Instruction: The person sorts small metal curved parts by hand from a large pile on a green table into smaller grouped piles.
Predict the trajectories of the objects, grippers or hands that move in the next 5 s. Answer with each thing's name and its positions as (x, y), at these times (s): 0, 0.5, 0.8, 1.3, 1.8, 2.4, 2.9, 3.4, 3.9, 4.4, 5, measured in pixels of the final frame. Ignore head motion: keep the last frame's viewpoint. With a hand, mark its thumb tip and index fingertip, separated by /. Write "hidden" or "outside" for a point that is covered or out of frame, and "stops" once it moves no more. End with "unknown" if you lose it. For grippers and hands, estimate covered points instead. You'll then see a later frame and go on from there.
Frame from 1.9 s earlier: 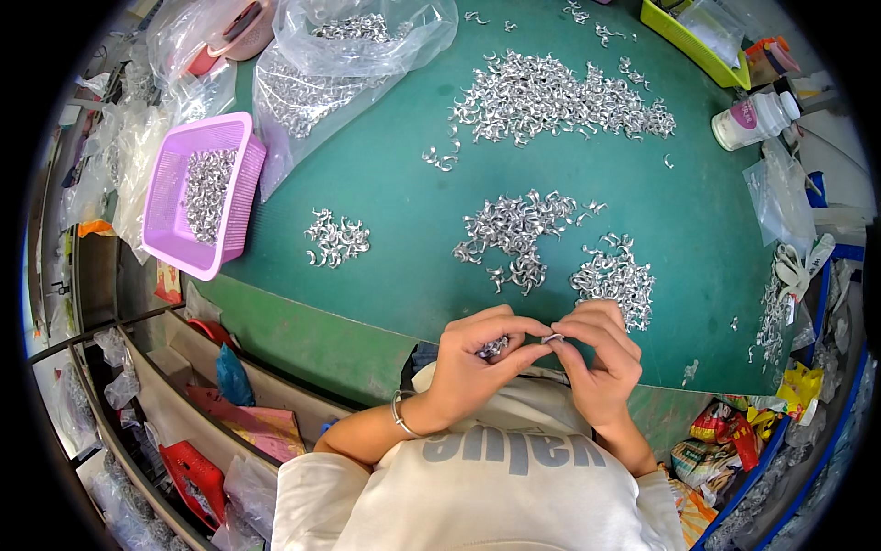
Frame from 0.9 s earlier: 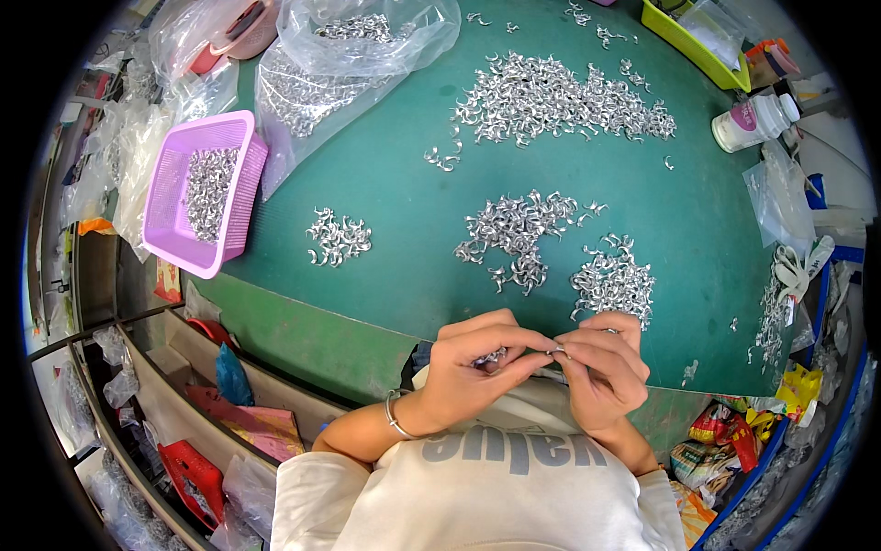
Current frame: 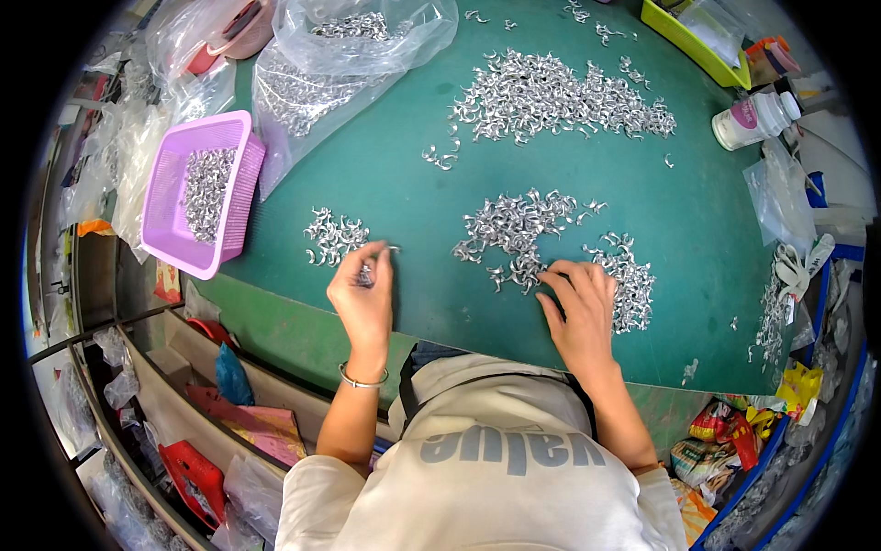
handful of small curved metal parts: (365, 274) (489, 328) (491, 336) (495, 343) (488, 350) (488, 345) (489, 340) (495, 332) (477, 332) hidden hidden
small curved metal part: hidden (547, 305) (546, 325) (555, 339) (554, 346) (558, 348) (552, 353) (546, 341) hidden hidden hidden
left hand: (387, 256)/(385, 248) (530, 330)/(530, 309) (538, 336)/(540, 320) (539, 346)/(548, 334) (539, 353)/(545, 338) (544, 372)/(544, 350) (535, 344)/(539, 342) (528, 330)/(545, 334) (487, 301)/(492, 320) (477, 287)/(492, 305) (488, 297)/(502, 301)
right hand: (546, 297)/(548, 280) (546, 321)/(555, 305) (548, 329)/(560, 317) (547, 344)/(568, 330) (553, 348)/(567, 338) (558, 353)/(567, 338) (552, 358)/(568, 339) (553, 346)/(565, 332) (557, 293)/(560, 269) (565, 289)/(568, 279) (539, 280)/(540, 268)

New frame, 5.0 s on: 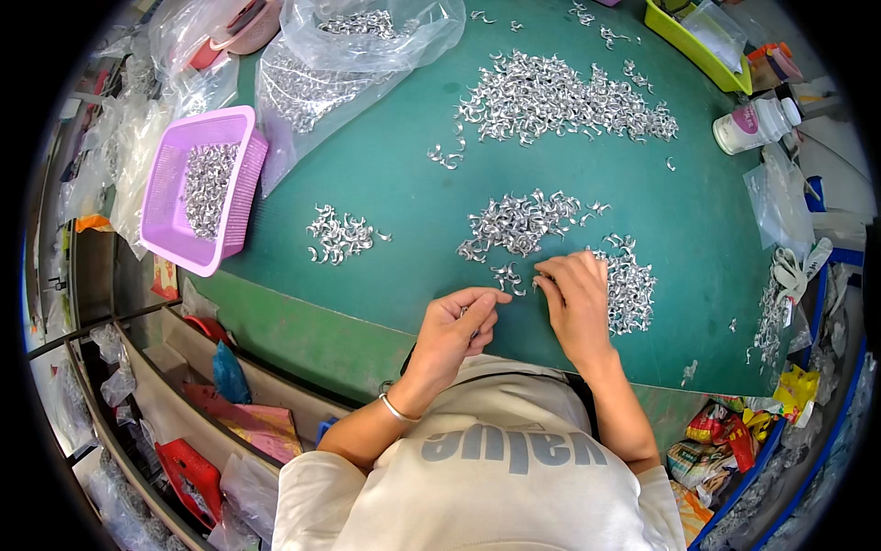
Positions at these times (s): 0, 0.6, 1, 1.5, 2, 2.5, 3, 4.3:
handful of small curved metal parts: hidden (480, 337) (489, 324) (488, 320) (468, 341) (472, 293) (465, 297) (354, 269)
small curved metal part: (535, 282) (536, 319) (543, 327) (534, 328) hidden hidden hidden hidden
small curved metal part: hidden hidden hidden hidden hidden (502, 270) (515, 287) (368, 234)
left hand: (493, 297)/(507, 301) (527, 328)/(527, 313) (534, 328)/(532, 326) (524, 314)/(522, 328) (481, 308)/(491, 323) (487, 280)/(488, 262) (511, 298)/(513, 283) (375, 246)/(369, 235)
right hand: (543, 281)/(545, 268) (541, 314)/(540, 303) (546, 322)/(541, 311) (542, 327)/(536, 321) (506, 282)/(506, 266) (514, 282)/(514, 267) (531, 299)/(529, 286) (512, 296)/(512, 278)

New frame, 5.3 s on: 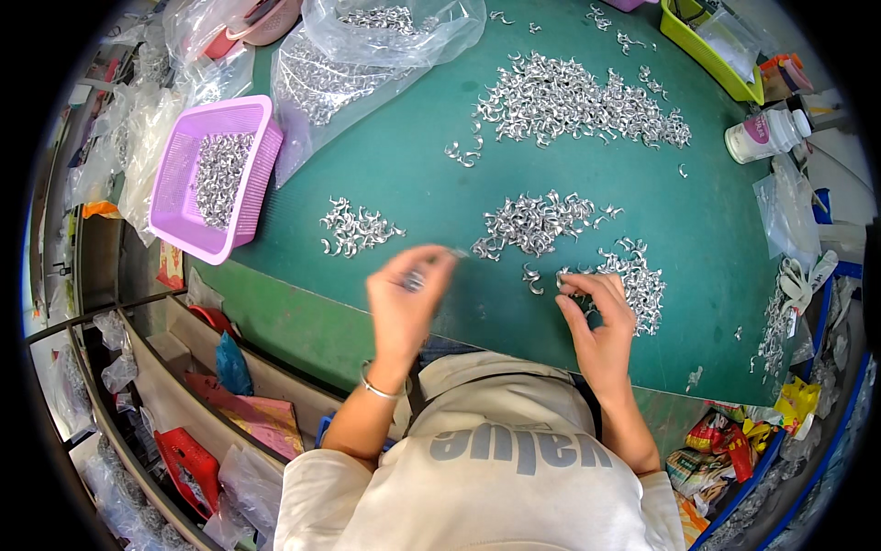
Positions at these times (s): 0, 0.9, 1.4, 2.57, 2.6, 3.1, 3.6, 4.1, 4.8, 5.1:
handful of small curved metal parts: (412, 281) (492, 295) (488, 290) (485, 335) (480, 334) (489, 334) (494, 317) (499, 329) (499, 334) (477, 318)
small curved metal part: hidden (540, 291) (542, 281) (527, 322) (520, 321) (512, 320) hidden hidden hidden hidden
small curved metal part: hidden hidden hidden hidden hidden hidden (549, 316) (553, 337) (553, 342) (532, 315)
left hand: (448, 263)/(446, 255) (532, 291)/(531, 281) (528, 282)/(530, 282) (511, 308)/(511, 323) (507, 307)/(507, 322) (504, 311)/(514, 319) (525, 318)/(538, 312) (537, 336)/(541, 330) (539, 343)/(541, 336) (509, 315)/(513, 307)
right hand: (556, 305)/(564, 282) (546, 301)/(550, 289) (555, 292)/(560, 278) (554, 305)/(557, 294) (556, 300)/(559, 288) (545, 293)/(547, 278) (555, 334)/(553, 320) (551, 346)/(554, 328) (555, 354)/(561, 334) (558, 327)/(562, 305)

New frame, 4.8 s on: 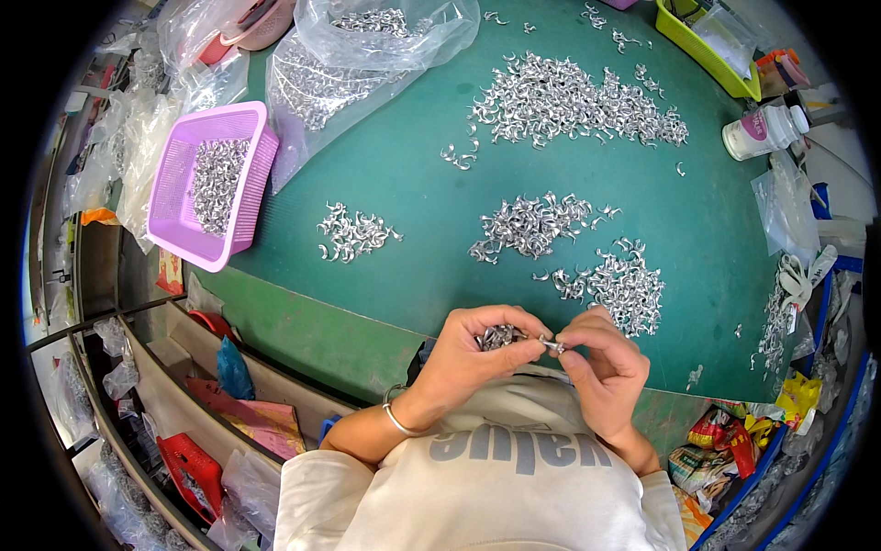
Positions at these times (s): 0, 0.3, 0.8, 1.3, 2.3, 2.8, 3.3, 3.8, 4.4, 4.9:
handful of small curved metal parts: (498, 337) (476, 321) (367, 275) (484, 333) (501, 346) (493, 333) (486, 321) (495, 337) (508, 315) (506, 324)
small curved metal part: (552, 344) (531, 318) (394, 242) hidden hidden hidden hidden hidden hidden hidden
small curved metal part: hidden hidden (534, 279) (542, 329) hidden hidden hidden hidden hidden hidden
left hand: (538, 346)/(540, 339) (508, 317)/(511, 310) (399, 255)/(393, 242) (529, 336)/(530, 325) (515, 323)/(518, 343) (503, 294)/(511, 324) (520, 308)/(533, 320) (516, 304)/(532, 305) (551, 317)/(553, 294) (554, 327)/(556, 310)
right hand: (554, 356)/(560, 337) (557, 329)/(561, 308) (538, 293)/(537, 276) (552, 329)/(541, 319) (557, 294)/(563, 276) (548, 298)/(549, 281) (564, 265)/(579, 228) (583, 243)/(591, 226) (572, 311)/(569, 301) (566, 332)/(575, 316)

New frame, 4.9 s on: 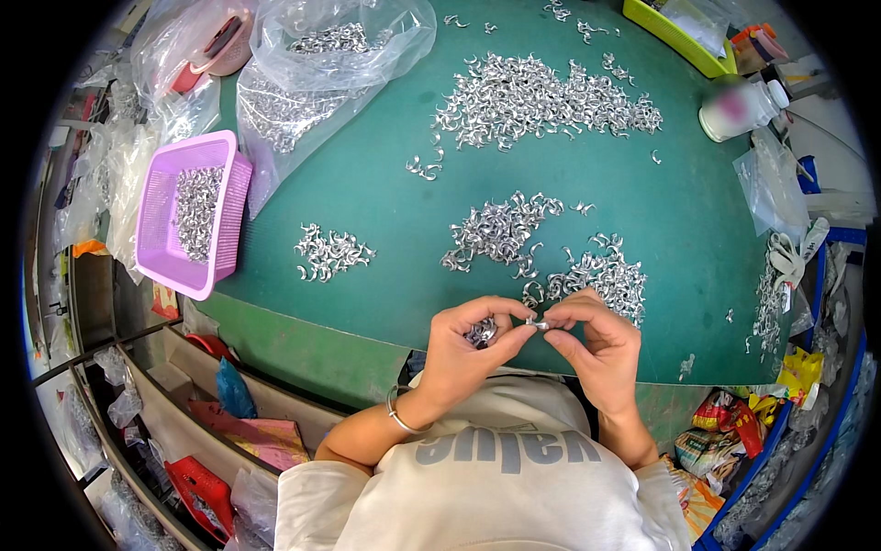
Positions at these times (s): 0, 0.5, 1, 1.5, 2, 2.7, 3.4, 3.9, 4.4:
handful of small curved metal parts: (480, 332) (472, 329) (336, 288) (428, 311) (364, 281) (503, 313) (516, 342) (338, 292) (423, 309)
small curved metal part: hidden hidden hidden hidden hidden (545, 309) (573, 343) hidden hidden
left hand: (530, 331)/(530, 314) (509, 319)/(507, 307) (366, 260)/(359, 250) (457, 299)/(463, 295) (385, 258)/(384, 249) (543, 315)/(548, 300) (561, 350)/(563, 337) (366, 267)/(364, 263) (453, 289)/(453, 276)
right hand: (543, 336)/(549, 319) (558, 309)/(559, 295) (575, 226)/(575, 220) (508, 320)/(504, 293) (609, 260)/(611, 247) (554, 316)/(552, 301) (578, 343)/(566, 328) (623, 264)/(629, 250) (605, 242)/(609, 233)

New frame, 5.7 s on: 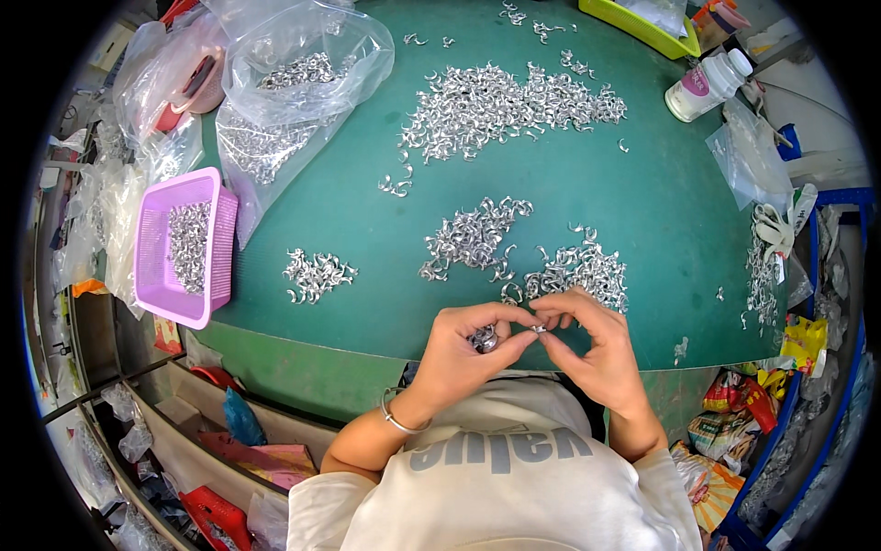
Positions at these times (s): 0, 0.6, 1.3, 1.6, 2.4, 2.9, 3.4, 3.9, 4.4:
handful of small curved metal parts: (483, 339) (481, 346) (483, 351) (480, 338) (482, 331) (467, 327) (468, 331) (466, 332) (468, 308)
left hand: (527, 338)/(532, 324) (527, 346)/(529, 335) (499, 314)/(507, 341) (510, 331)/(519, 328) (507, 329)/(517, 329) (493, 319)/(502, 317) (496, 320)/(504, 318) (497, 319)/(505, 317) (498, 300)/(495, 290)
right hand: (546, 335)/(539, 308) (548, 346)/(547, 327) (510, 258)/(506, 234) (541, 291)/(538, 283) (527, 243)/(525, 223) (523, 293)/(516, 283) (552, 259)/(551, 243) (542, 258)/(544, 251) (539, 266)/(538, 257)

